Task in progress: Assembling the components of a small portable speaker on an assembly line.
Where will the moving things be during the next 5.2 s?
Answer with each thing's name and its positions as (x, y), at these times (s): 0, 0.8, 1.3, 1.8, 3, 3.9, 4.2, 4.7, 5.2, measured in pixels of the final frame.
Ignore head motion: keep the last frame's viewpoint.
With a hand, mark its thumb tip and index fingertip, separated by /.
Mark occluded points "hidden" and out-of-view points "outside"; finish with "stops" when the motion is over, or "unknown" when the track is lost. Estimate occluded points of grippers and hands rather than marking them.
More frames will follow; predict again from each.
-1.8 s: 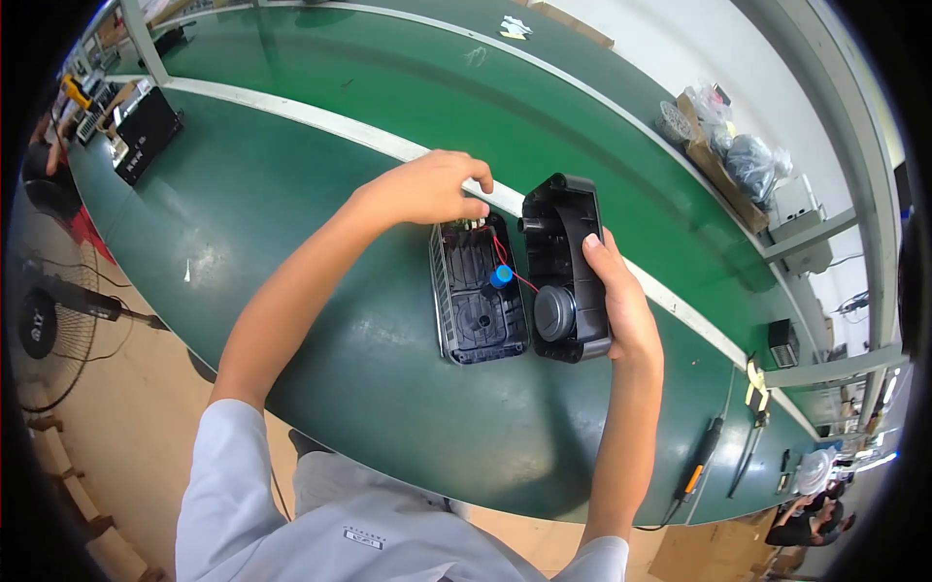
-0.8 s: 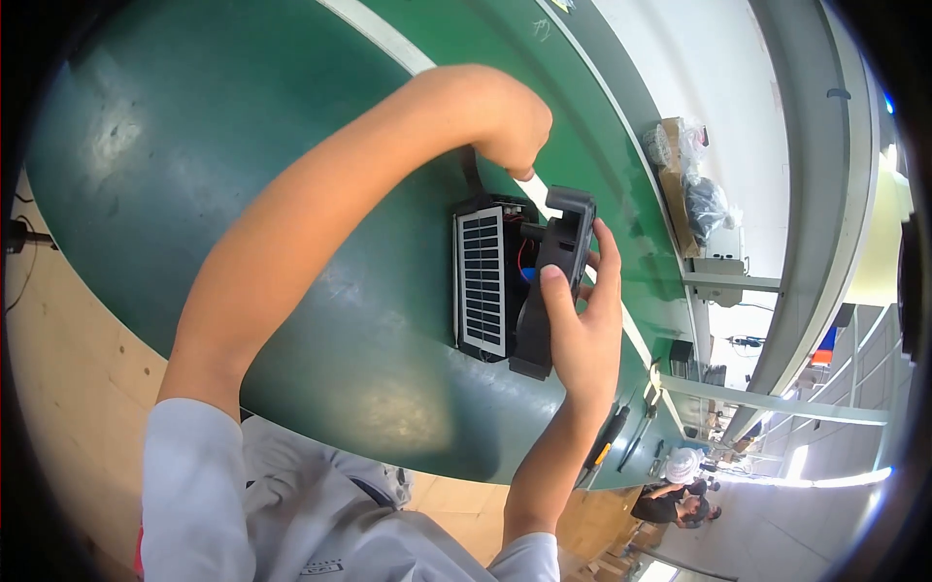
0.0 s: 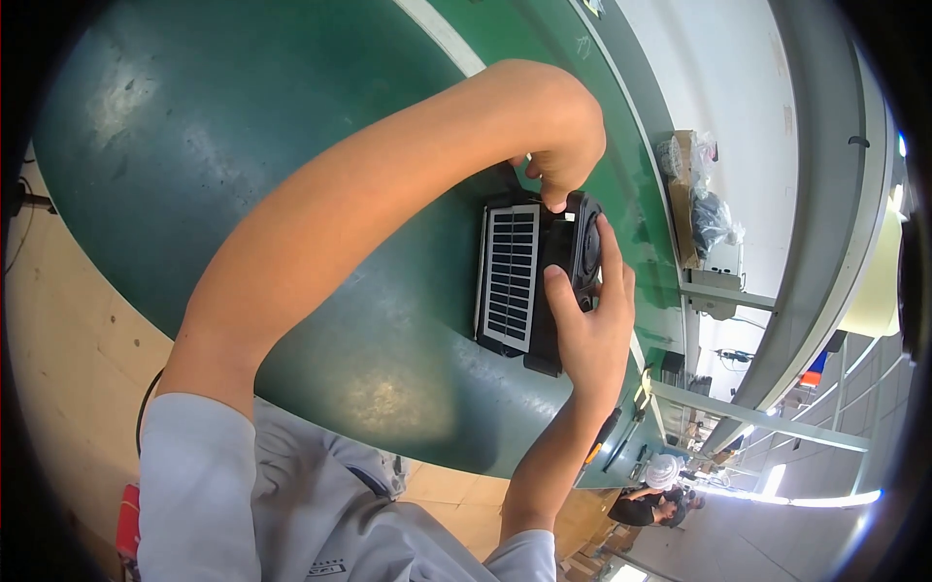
black portable speaker with solar panel: (537, 281) (536, 280) (537, 280) (540, 274) (528, 277) (524, 279) (526, 281) (515, 283) (538, 282)
left hand: (546, 205)/(537, 175) (543, 186)/(536, 165) (543, 184)/(533, 160) (545, 171)/(552, 160) (497, 216)/(498, 205) (495, 226)/(497, 213) (487, 232)/(492, 216) (481, 260)/(487, 221) (541, 208)/(545, 166)
right hand: (551, 272)/(604, 220) (552, 267)/(599, 216) (549, 268)/(595, 216) (510, 300)/(582, 221) (527, 234)/(535, 197) (518, 250)/(527, 209) (512, 252)/(521, 213) (500, 262)/(504, 221) (596, 280)/(611, 239)

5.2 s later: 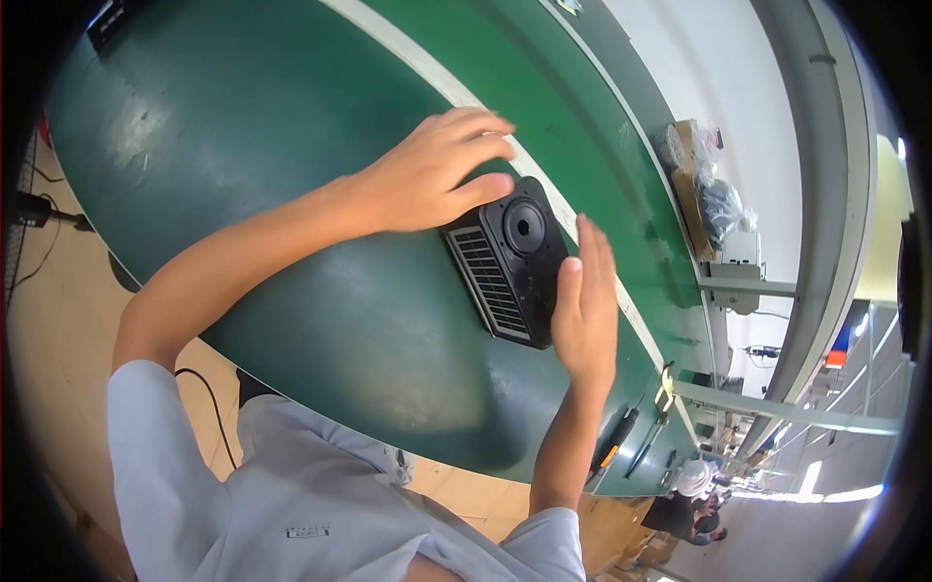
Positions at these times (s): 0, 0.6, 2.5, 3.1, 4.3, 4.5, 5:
black portable speaker with solar panel: (513, 263) (507, 286) (557, 284) (473, 242) (335, 80) (398, 198) (443, 222)
left hand: (503, 189)/(508, 152) (532, 219)/(504, 217) (501, 301)/(506, 168) (418, 244)/(443, 188) (283, 31)/(318, 22) (408, 172)/(407, 134) (477, 187)/(448, 152)
right hand: (571, 257)/(589, 219) (573, 297)/(567, 264) (580, 380)/(661, 245) (507, 298)/(525, 224) (557, 210)/(529, 207) (546, 211)/(519, 206) (543, 214)/(519, 210)

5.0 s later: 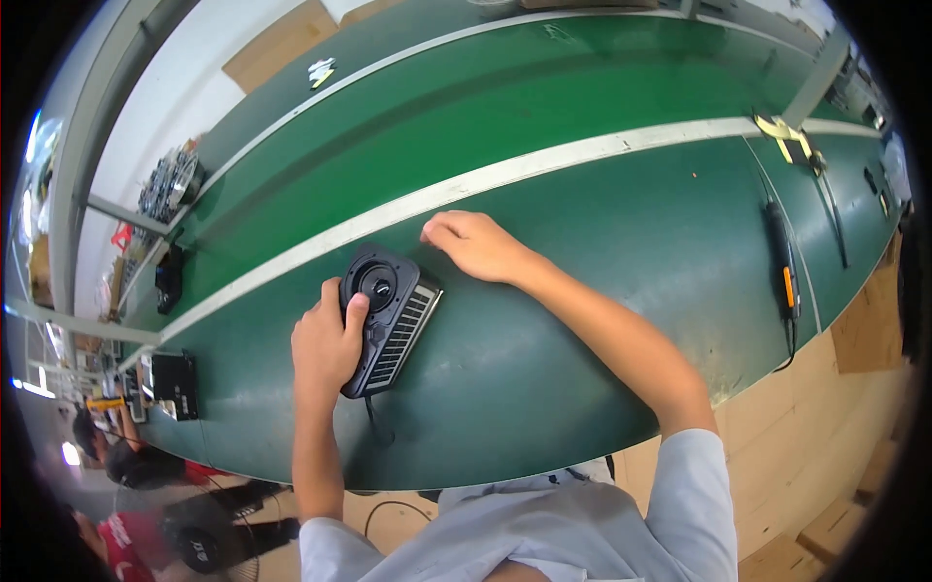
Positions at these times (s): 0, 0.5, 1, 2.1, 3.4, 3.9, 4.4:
black portable speaker with solar panel: (384, 320) (336, 333) (369, 320) (382, 312) (400, 104) (372, 106) (335, 135)
left hand: (359, 291)/(342, 288) (354, 290)/(345, 304) (348, 290)/(342, 295) (351, 281)/(331, 260) (251, 299)/(245, 218) (273, 362)/(250, 260) (257, 380)/(251, 300)
right hand: (424, 229)/(428, 237) (356, 228)/(380, 216) (417, 178)/(427, 207) (377, 227)/(424, 238) (487, 88)/(461, 40) (486, 109)/(455, 66) (438, 200)/(437, 186)

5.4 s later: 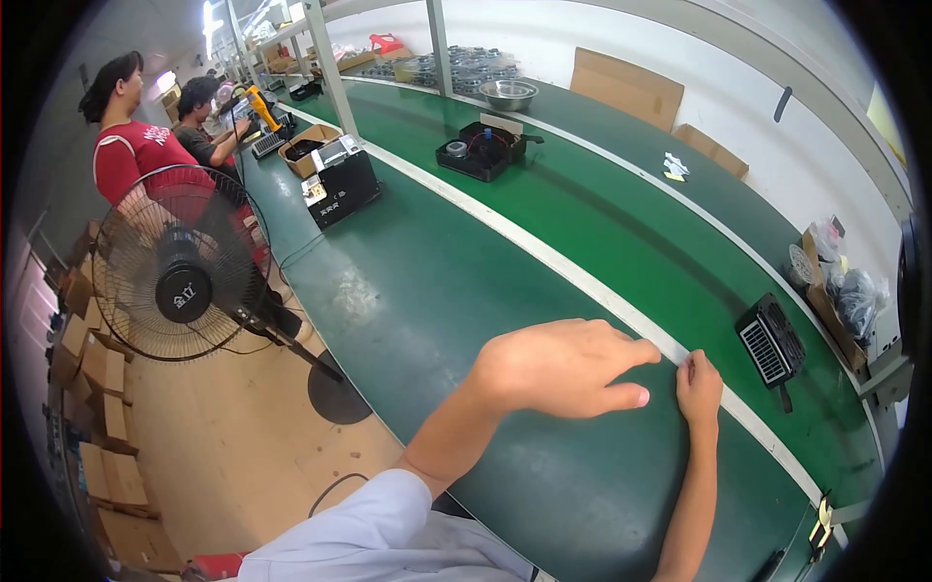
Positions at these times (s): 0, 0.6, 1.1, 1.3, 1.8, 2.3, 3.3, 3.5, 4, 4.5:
black portable speaker with solar panel: (482, 150) (482, 150) (482, 150) (482, 150) (482, 150) (482, 150) (516, 207) (501, 289) (530, 395) (534, 389)
left hand: (634, 398)/(646, 357) (637, 403)/(646, 364) (634, 401)/(644, 364) (634, 402)/(645, 364) (598, 311)/(603, 289) (490, 161)/(489, 138) (498, 212)/(492, 196) (474, 297)/(457, 282) (512, 396)/(488, 392) (531, 312)/(533, 285)
right hand: (686, 364)/(691, 365) (683, 364)/(688, 365) (682, 363)/(687, 362) (682, 363)/(687, 363) (682, 362)/(687, 363) (681, 362)/(684, 367) (681, 355)/(683, 360) (627, 364)/(631, 358) (574, 393)/(523, 385) (600, 377)/(557, 376)

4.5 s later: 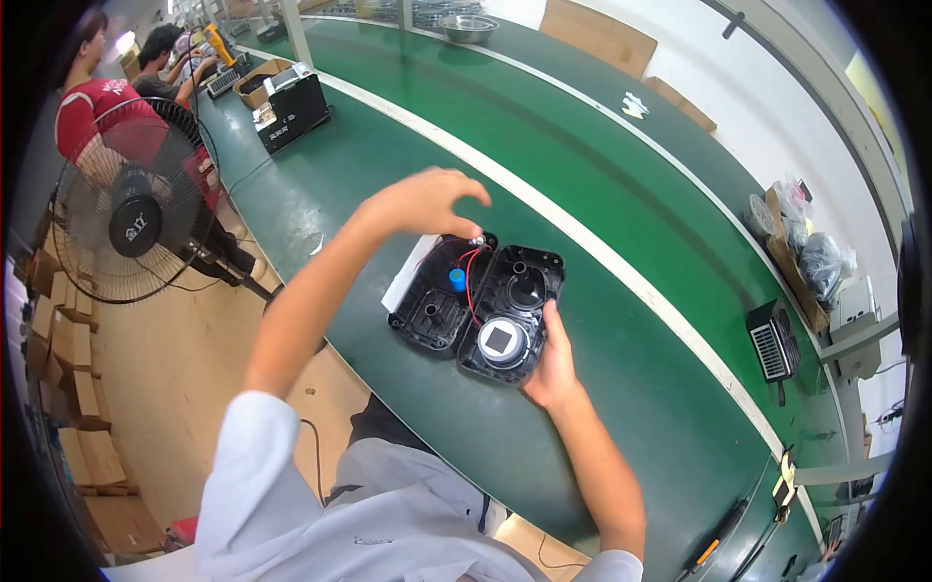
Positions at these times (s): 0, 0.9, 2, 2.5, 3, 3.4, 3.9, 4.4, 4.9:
black portable speaker with solar panel: (475, 303) (550, 309) (600, 303) (440, 278) (455, 287) (427, 280) (443, 293) stops
left hand: (475, 225)/(479, 199) (470, 256)/(471, 247) (471, 254)/(464, 246) (436, 274)/(436, 276) (476, 302)/(479, 300) (442, 244)/(451, 240) (453, 266)/(456, 257) stops
right hand: (550, 299)/(505, 297) (586, 288)/(542, 287) (583, 288)/(539, 288) (606, 235)/(560, 235) (530, 272)/(544, 270) (492, 274)/(549, 249) (475, 292)/(540, 254) (465, 298)/(533, 247) (465, 298)/(533, 249)

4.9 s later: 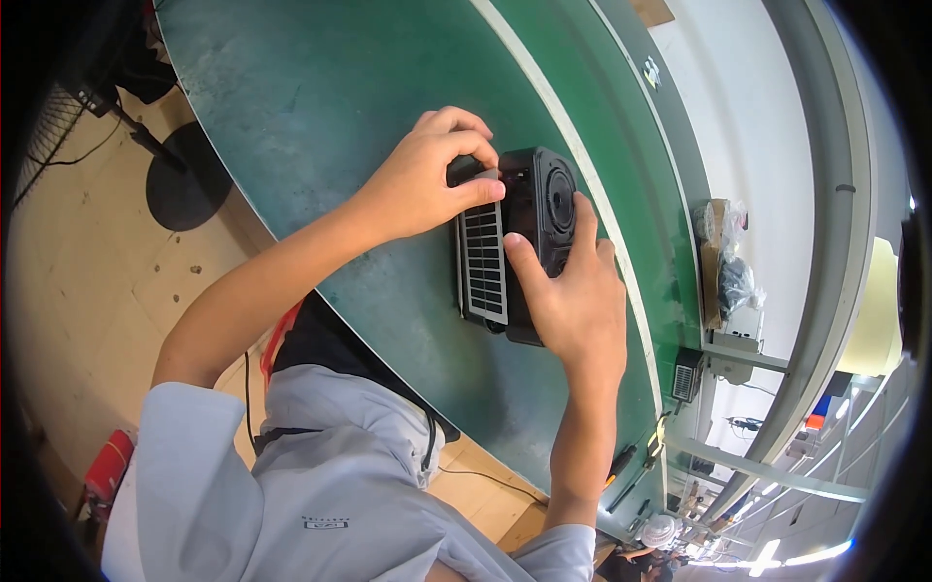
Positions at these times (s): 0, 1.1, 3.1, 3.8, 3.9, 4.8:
black portable speaker with solar panel: (514, 244) (519, 246) (518, 253) (525, 257) (525, 252) (547, 247)
left hand: (497, 190)/(484, 167) (479, 183)/(481, 162) (476, 227)/(493, 170) (479, 215)/(487, 179) (478, 208)/(486, 175) (557, 144)/(554, 136)
right hand: (513, 241)/(588, 203) (497, 277)/(583, 201) (516, 221)/(515, 171) (511, 208)/(516, 156) (519, 199)/(521, 146) (608, 203)/(615, 166)

